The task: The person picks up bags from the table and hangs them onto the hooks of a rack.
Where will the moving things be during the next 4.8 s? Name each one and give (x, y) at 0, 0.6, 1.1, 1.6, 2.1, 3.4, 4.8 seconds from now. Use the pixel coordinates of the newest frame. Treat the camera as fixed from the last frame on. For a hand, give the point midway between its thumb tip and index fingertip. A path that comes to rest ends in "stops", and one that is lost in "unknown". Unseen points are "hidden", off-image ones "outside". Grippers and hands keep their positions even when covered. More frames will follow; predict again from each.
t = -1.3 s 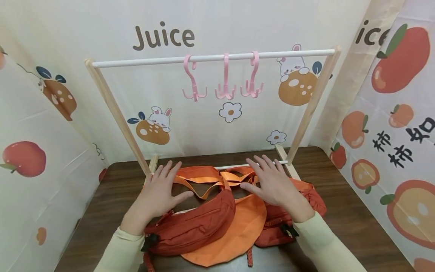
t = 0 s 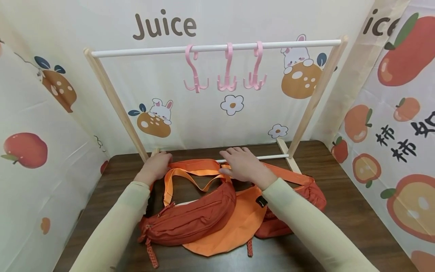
rust-red waist bag: (192, 218) (193, 218) (193, 218) (197, 221) (197, 224) (215, 181) (208, 156)
left hand: (170, 166) (168, 159) (169, 152) (172, 144) (169, 139) (166, 109) (175, 72)
right hand: (219, 163) (216, 162) (213, 158) (204, 156) (206, 159) (213, 113) (211, 92)

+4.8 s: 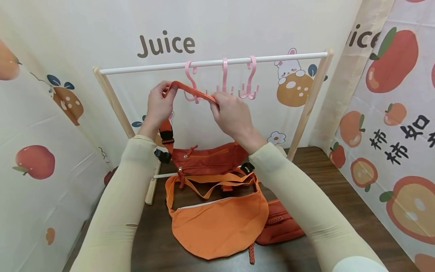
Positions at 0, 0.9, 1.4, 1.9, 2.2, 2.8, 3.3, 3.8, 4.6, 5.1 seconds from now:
rust-red waist bag: (207, 161) (201, 162) (196, 158) (196, 159) (196, 159) (202, 157) stops
left hand: (176, 85) (178, 100) (173, 117) (172, 123) (169, 125) (164, 133) (170, 149) (192, 166) (195, 169) (211, 177)
right hand: (210, 102) (213, 112) (215, 122) (216, 124) (219, 125) (226, 129) (232, 153) (232, 180) (231, 178) (227, 171)

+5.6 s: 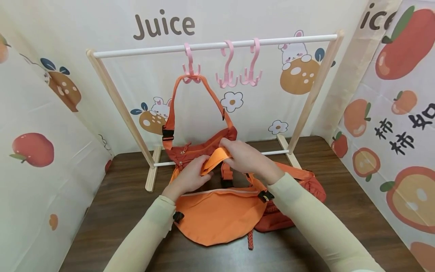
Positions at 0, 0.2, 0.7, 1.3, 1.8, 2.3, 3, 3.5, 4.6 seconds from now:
orange crescent bag: (218, 216) (218, 216) (218, 216) (218, 216) (218, 216) (218, 216) (218, 216) (223, 183) (220, 169)
left hand: (213, 167) (210, 165) (202, 159) (200, 156) (197, 150) (200, 135) (201, 110) (206, 84) (211, 76)
right hand: (222, 156) (222, 153) (222, 146) (221, 141) (220, 137) (226, 125) (235, 101) (241, 83) (241, 70)

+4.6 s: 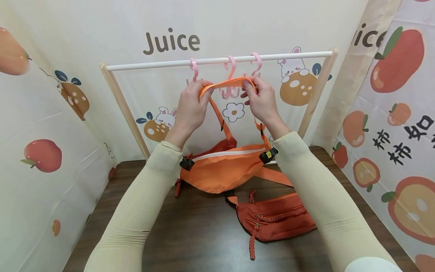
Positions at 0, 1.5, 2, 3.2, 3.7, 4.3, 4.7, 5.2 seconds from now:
left hand: (214, 86) (207, 107) (204, 122) (207, 130) (200, 134) (196, 144) (208, 160) (240, 191)
right hand: (242, 81) (238, 93) (237, 106) (240, 116) (258, 125) (264, 143) (261, 160) (260, 169)

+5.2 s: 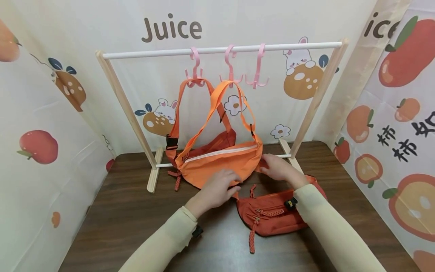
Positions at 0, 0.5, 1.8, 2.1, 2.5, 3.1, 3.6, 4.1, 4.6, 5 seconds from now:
rust-red waist bag with braided pulls: (279, 212) (279, 212) (280, 211) (281, 210) (271, 206) (269, 205) (268, 204) (261, 202) (257, 197) (255, 182)
left hand: (242, 187) (245, 193) (242, 191) (248, 179) (257, 174) (252, 166) (249, 148) (250, 139) (247, 134) (249, 131)
right hand: (261, 164) (256, 167) (287, 179) (287, 168) (279, 159) (272, 150) (266, 144) (257, 148) (271, 133) (277, 118)

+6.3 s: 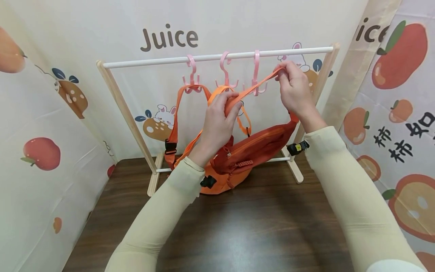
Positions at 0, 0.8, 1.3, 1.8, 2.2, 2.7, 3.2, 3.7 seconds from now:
left hand: (241, 97) (237, 95) (237, 97) (240, 96) (241, 97) (237, 101) (236, 112) (235, 121)
right hand: (278, 68) (270, 68) (270, 68) (268, 66) (266, 70) (268, 79) (267, 89) (268, 96)

